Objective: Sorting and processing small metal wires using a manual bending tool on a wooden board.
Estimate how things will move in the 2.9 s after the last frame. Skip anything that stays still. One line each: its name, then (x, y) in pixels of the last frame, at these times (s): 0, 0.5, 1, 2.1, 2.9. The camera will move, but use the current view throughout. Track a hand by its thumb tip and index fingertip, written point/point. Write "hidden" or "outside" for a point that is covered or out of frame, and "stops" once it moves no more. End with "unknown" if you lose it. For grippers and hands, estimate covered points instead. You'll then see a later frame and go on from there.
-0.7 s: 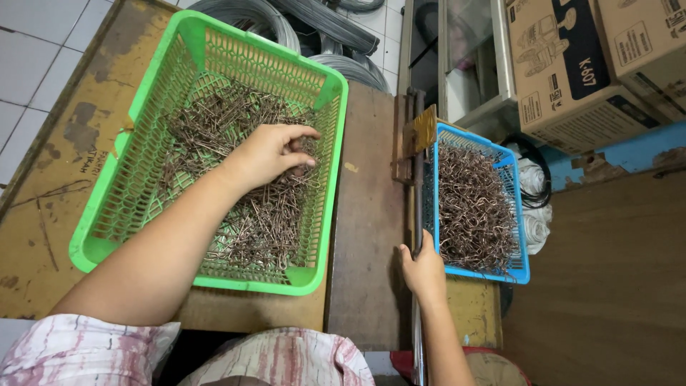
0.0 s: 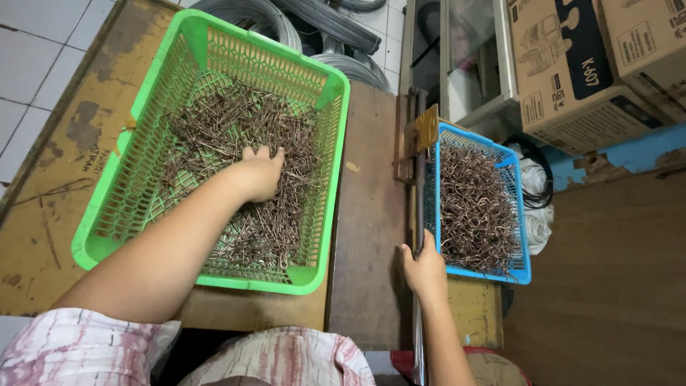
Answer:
small copper-colored bent wire: hidden (299, 160) (286, 133) (335, 147) (389, 152)
left hand: (271, 187)/(277, 151) (287, 170)/(286, 165) (284, 113)/(293, 116) (315, 164)/(319, 150) (371, 148)/(371, 152)
right hand: (403, 247)/(419, 232) (404, 248)/(419, 234) (405, 249)/(421, 234) (403, 251)/(420, 222) (418, 261)/(435, 221)

